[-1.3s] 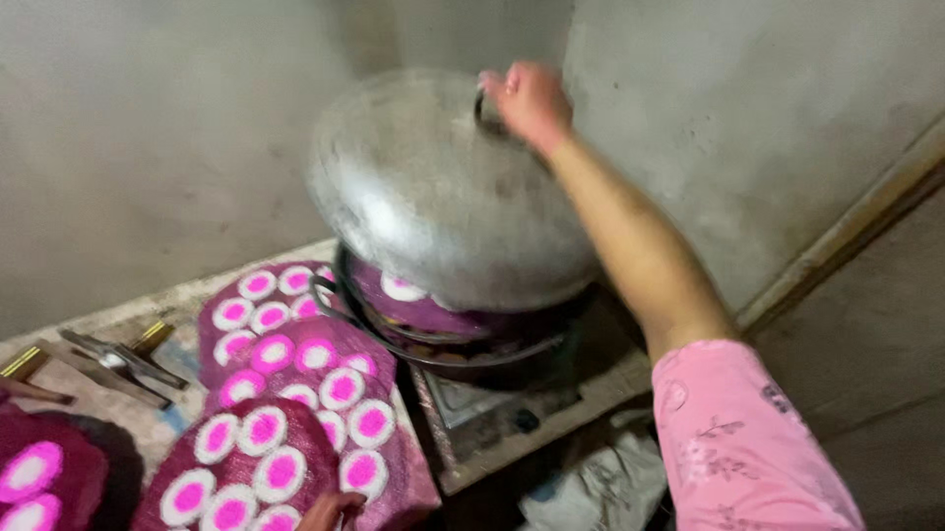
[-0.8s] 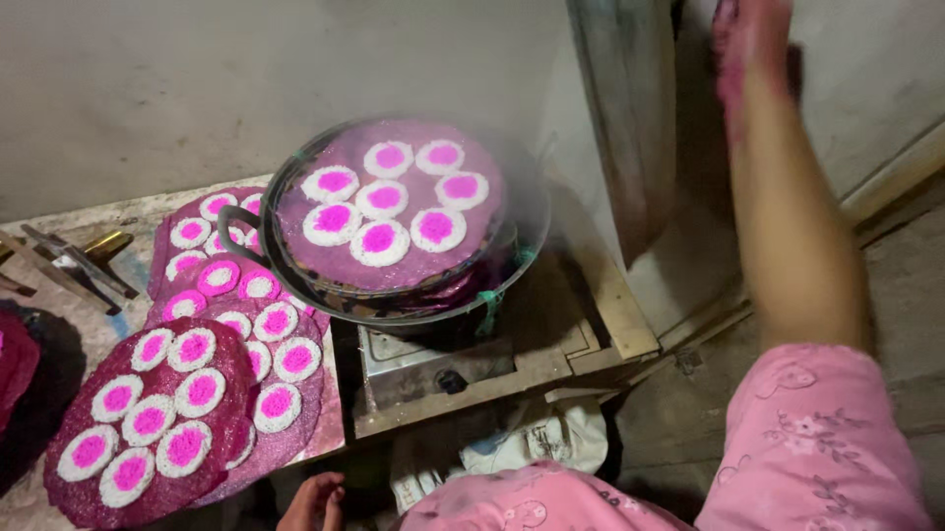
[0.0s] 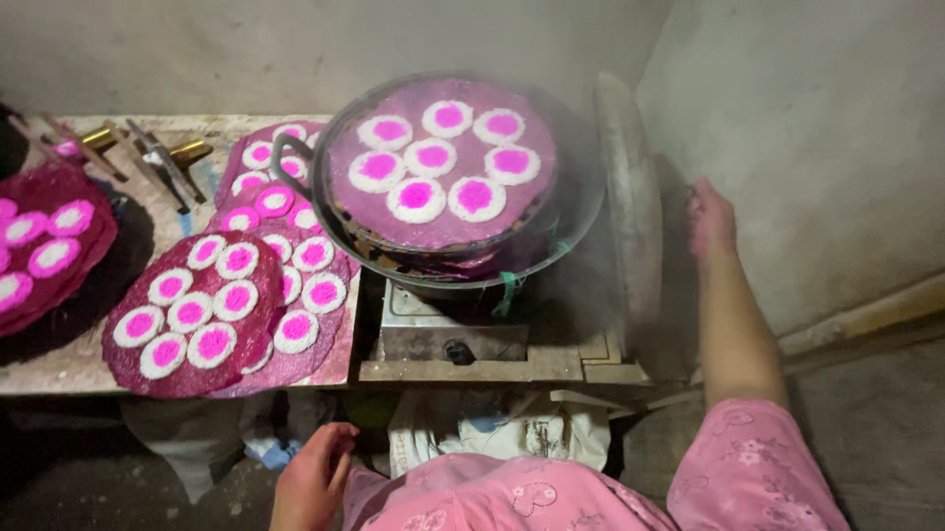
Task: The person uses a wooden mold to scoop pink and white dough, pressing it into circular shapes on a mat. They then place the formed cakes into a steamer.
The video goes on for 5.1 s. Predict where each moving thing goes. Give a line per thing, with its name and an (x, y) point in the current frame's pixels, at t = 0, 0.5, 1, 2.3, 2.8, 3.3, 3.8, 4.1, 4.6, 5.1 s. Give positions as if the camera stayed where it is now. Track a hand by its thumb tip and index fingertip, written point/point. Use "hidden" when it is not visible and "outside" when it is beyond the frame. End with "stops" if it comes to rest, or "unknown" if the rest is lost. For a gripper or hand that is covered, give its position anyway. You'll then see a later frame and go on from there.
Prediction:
large metal lid: (632, 221) (637, 227) (548, 238) (548, 238) hidden hidden hidden hidden hidden hidden
stack of bamboo steamer trays with green strings: (439, 214) (439, 214) (439, 214) (356, 165) (87, 144) outside outside outside outside outside
purple mat with eight white-rimmed cakes: (436, 162) (436, 162) (436, 162) (366, 92) (81, 42) outside outside outside outside outside
round woven bamboo tray: (436, 178) (436, 178) (436, 178) (334, 114) (35, 83) outside outside outside outside outside
left hand: (349, 454)/(349, 432) (347, 438)/(348, 416) (283, 193)/(307, 194) outside outside outside outside outside outside outside
right hand: (701, 174)/(701, 208) (693, 170)/(682, 184) (577, 321)/(602, 291) outside unknown

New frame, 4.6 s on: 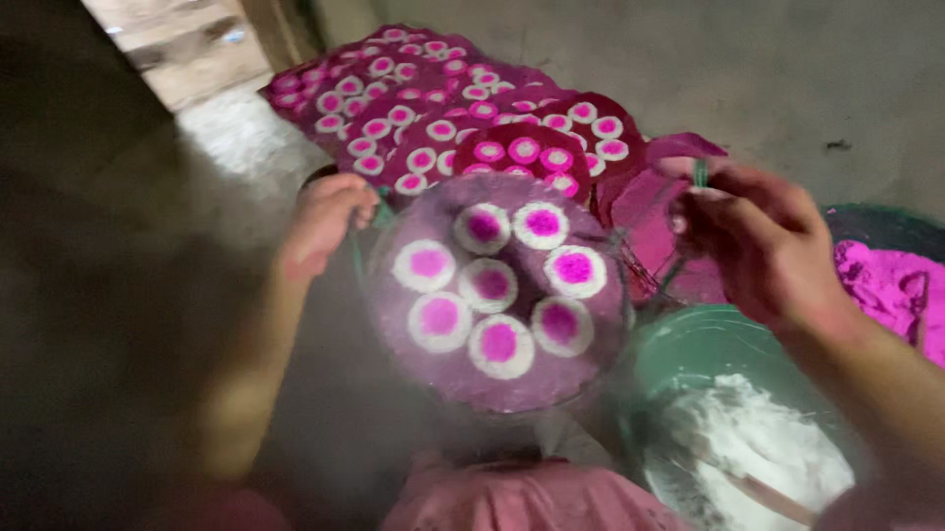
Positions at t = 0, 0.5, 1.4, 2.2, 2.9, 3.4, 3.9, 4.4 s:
stack of bamboo steamer trays with green strings: (499, 310) (519, 247) (521, 265) (500, 230) stops
purple mat with eight white-rimmed cakes: (495, 289) (565, 273) (562, 301) (568, 316) (584, 151) stops
round woven bamboo tray: (496, 299) (548, 265) (546, 289) (537, 279) (529, 270) (529, 286) (729, 284) (803, 325)
left hand: (369, 192)/(374, 203) (491, 172)/(497, 184) (469, 206)/(477, 192) (540, 178)/(542, 173) (557, 45)/(553, 42) (486, 222)/(503, 215) (518, 183)/(542, 179) (562, 230)/(583, 193)
right hand: (715, 203)/(682, 176) (780, 259)/(787, 233) (684, 410)/(686, 406) (674, 374)/(685, 388) (669, 140)/(695, 131) (558, 396)/(580, 415) (764, 428)/(764, 438) (643, 382)/(685, 396)

